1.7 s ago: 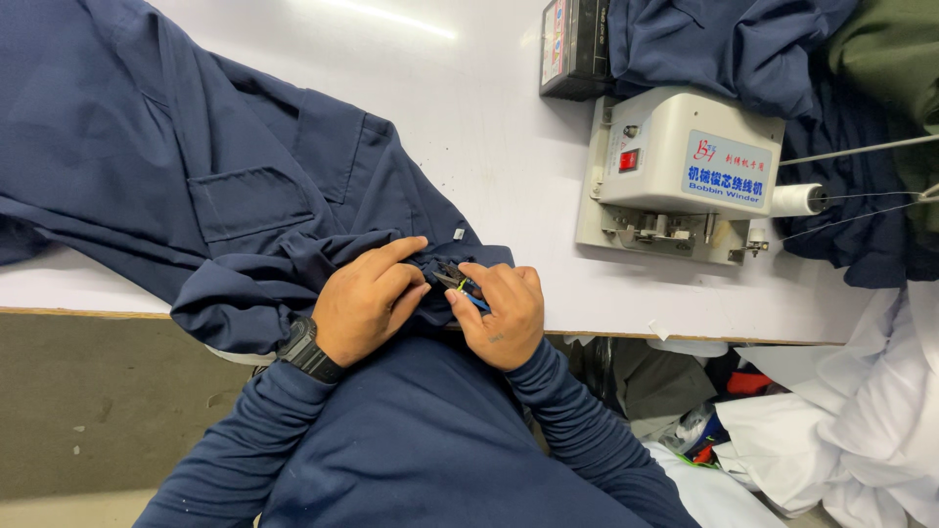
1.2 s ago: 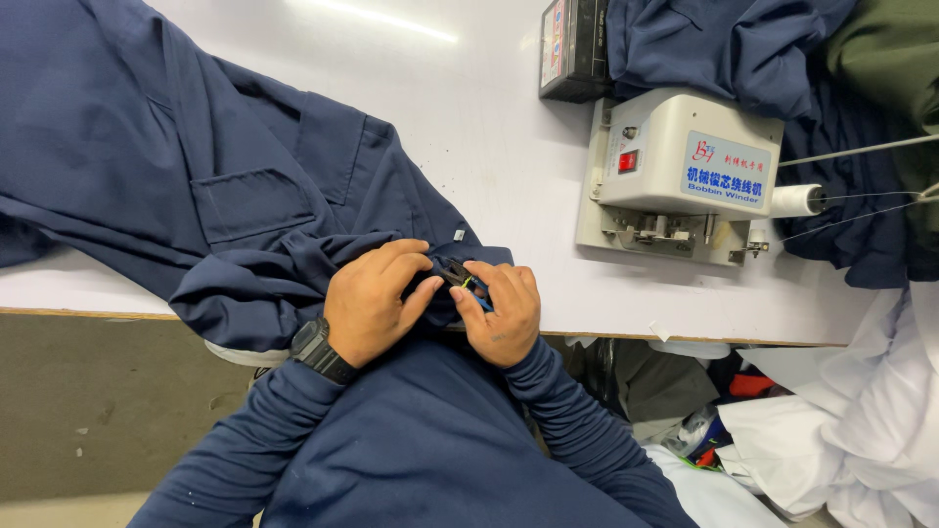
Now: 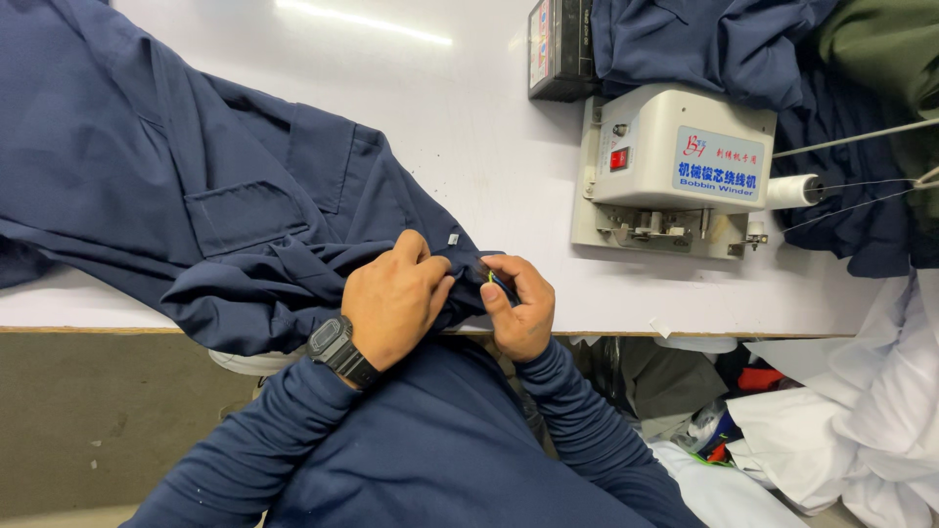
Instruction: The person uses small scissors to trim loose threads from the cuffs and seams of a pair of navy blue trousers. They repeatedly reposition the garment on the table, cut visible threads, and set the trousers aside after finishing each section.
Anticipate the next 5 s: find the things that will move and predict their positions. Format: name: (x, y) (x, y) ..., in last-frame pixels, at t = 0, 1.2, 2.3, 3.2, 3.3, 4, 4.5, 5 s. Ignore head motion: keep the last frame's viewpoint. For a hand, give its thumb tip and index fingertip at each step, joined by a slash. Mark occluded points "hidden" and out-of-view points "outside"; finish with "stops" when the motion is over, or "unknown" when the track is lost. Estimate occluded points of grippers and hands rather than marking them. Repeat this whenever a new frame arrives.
navy blue trousers: (220, 183) (219, 185) (217, 188) (246, 192) stops
small thread scissors: (493, 279) (451, 279) (493, 257) (547, 255) (529, 266) (568, 228) (541, 237) (519, 227)
left hand: (451, 278)/(443, 268) (428, 263)/(424, 266) (397, 256)/(398, 258) (204, 334)/(175, 328) (279, 313)/(261, 300) (235, 297)/(218, 282) (319, 322)/(302, 292) (450, 335)/(439, 246)
right hand: (484, 282)/(488, 261) (448, 286)/(454, 263) (487, 265)/(494, 244) (533, 262)/(522, 250) (515, 277)/(507, 261) (539, 239)/(539, 239) (517, 243)/(517, 247) (501, 236)/(505, 237)

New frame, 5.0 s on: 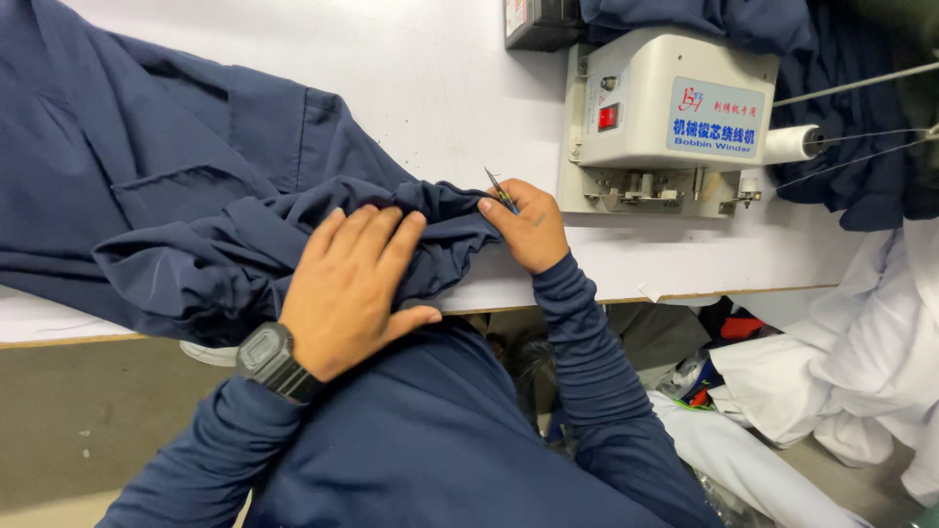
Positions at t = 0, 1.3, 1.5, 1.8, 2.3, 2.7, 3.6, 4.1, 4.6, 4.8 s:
navy blue trousers: (198, 179) (161, 170) (152, 179) (152, 185) (160, 192) (166, 201) (178, 196) (171, 210) (173, 204) (176, 197)
small thread scissors: (502, 194) (518, 198) (521, 201) (531, 202) (529, 228) (547, 216) (519, 243) (525, 236) (524, 246) (526, 231)
left hand: (434, 317)/(415, 224) (99, 333)/(73, 353) (134, 264)/(138, 273) (205, 309)/(183, 288) (245, 389)/(247, 352) (268, 381)/(232, 383) (257, 391)/(244, 346) (262, 373)/(241, 325) (268, 406)/(249, 331) (266, 381)/(243, 352)
right hand: (483, 204)/(487, 205) (496, 208)/(501, 204) (496, 217)/(503, 203) (506, 212)/(512, 203) (532, 239)/(523, 227) (513, 214)/(534, 218) (509, 281)/(487, 236) (508, 273)/(491, 233) (520, 285)/(489, 235) (515, 277)/(490, 225)

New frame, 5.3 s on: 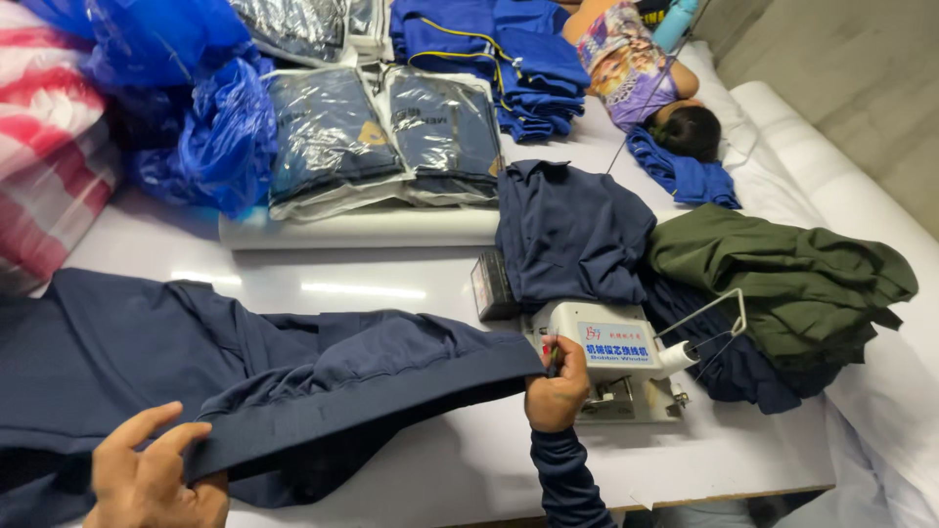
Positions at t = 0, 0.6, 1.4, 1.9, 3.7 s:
navy blue trousers: (220, 381) (266, 383) (271, 392) (282, 394) (262, 386)
small thread scissors: (555, 359) (536, 347) (498, 431) (486, 382) hidden
left hand: (201, 457)/(203, 434) outside/(476, 501) (258, 457)/(226, 419) (241, 446)/(221, 431) (183, 360)/(106, 330)
right hand: (529, 352)/(540, 337) (520, 359)/(529, 348) (485, 436)/(491, 423) (462, 377)/(458, 372) (388, 360)/(383, 339)

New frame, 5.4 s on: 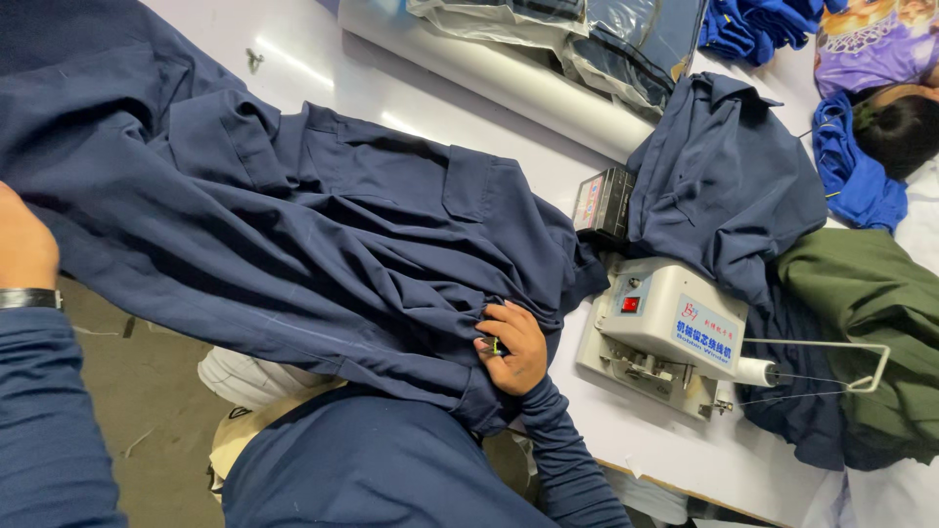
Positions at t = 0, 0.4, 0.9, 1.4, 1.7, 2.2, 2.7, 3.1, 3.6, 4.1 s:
navy blue trousers: (301, 242) (304, 238) (310, 237) (383, 250) (388, 246) (425, 243) (287, 223) (293, 226) (270, 244) (266, 250)
small thread scissors: (496, 346) (538, 324) (499, 295) (483, 291) (483, 291) (503, 252) (454, 186) (539, 206) (495, 196) (484, 206)
left hand: (19, 129)/(19, 131) (147, 324)/(154, 283) (242, 380)/(252, 334) (396, 362)/(393, 333) (400, 345)/(390, 327) (382, 260)/(359, 266) (372, 240)/(352, 195) (367, 235)/(338, 222) (434, 186)/(422, 142) (411, 233)/(409, 223)
right hand: (479, 343)/(483, 325) (516, 314)/(518, 297) (483, 285)/(488, 278) (467, 285)/(474, 279) (467, 284)/(473, 280) (487, 241)/(492, 240) (433, 175)/(451, 168) (519, 187)/(513, 182) (448, 201)/(488, 184) (464, 192)/(468, 178)

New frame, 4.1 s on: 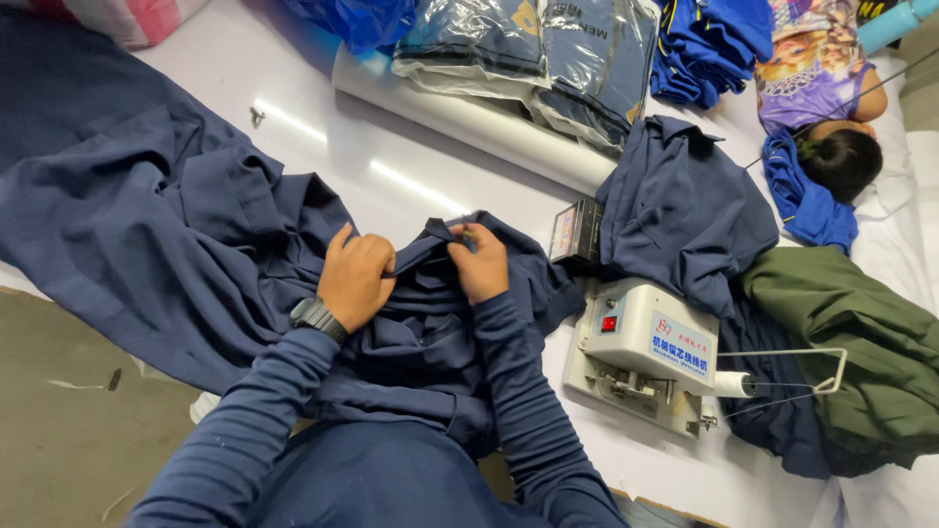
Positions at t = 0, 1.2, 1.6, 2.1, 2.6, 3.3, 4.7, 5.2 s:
navy blue trousers: (264, 279) (287, 278) (292, 290) (286, 294) (286, 296) (289, 291) stops
small thread scissors: (467, 239) (527, 272) (485, 299) (485, 302) (488, 300) (502, 301) stops
left hand: (399, 266)/(397, 255) (442, 291)/(448, 283) (450, 292)/(458, 290) (451, 287)/(468, 298) (457, 291)/(468, 294) (462, 298)/(469, 291) (458, 304)/(470, 295) (458, 305)/(466, 294)
right hand: (448, 227)/(451, 214) (523, 262)/(521, 247) (475, 305)/(489, 287) (477, 310)/(492, 290) (483, 309)/(495, 289) (494, 302)/(504, 294) (483, 309)/(499, 296) (489, 310)/(506, 295)

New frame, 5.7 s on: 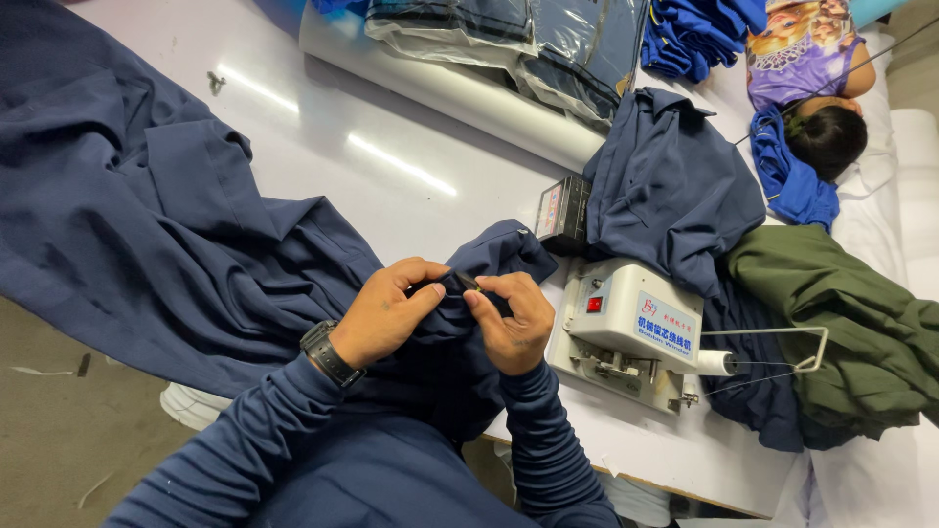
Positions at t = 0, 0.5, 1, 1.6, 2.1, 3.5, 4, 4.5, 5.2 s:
navy blue trousers: (257, 271) (257, 271) (258, 273) (258, 272) (254, 273) (271, 281) (280, 283) stops
small thread scissors: (474, 287) (474, 288) (474, 292) (477, 288) (481, 299) (468, 320) (494, 295) (529, 315) (473, 317)
left hand: (440, 290)/(454, 279) (438, 290)/(453, 280) (438, 291)/(451, 274) (441, 290)/(452, 275) (437, 275)/(442, 269) (413, 282)/(420, 256) (428, 310)/(426, 293) (427, 303)/(421, 289) (434, 306)/(451, 277)
right hand: (468, 291)/(482, 281) (470, 290)/(483, 282) (467, 297)/(484, 280) (473, 296)/(488, 285) (460, 304)/(468, 287) (452, 319)/(453, 303) (466, 297)/(483, 270) (500, 303)/(504, 284) (449, 315)/(456, 298)

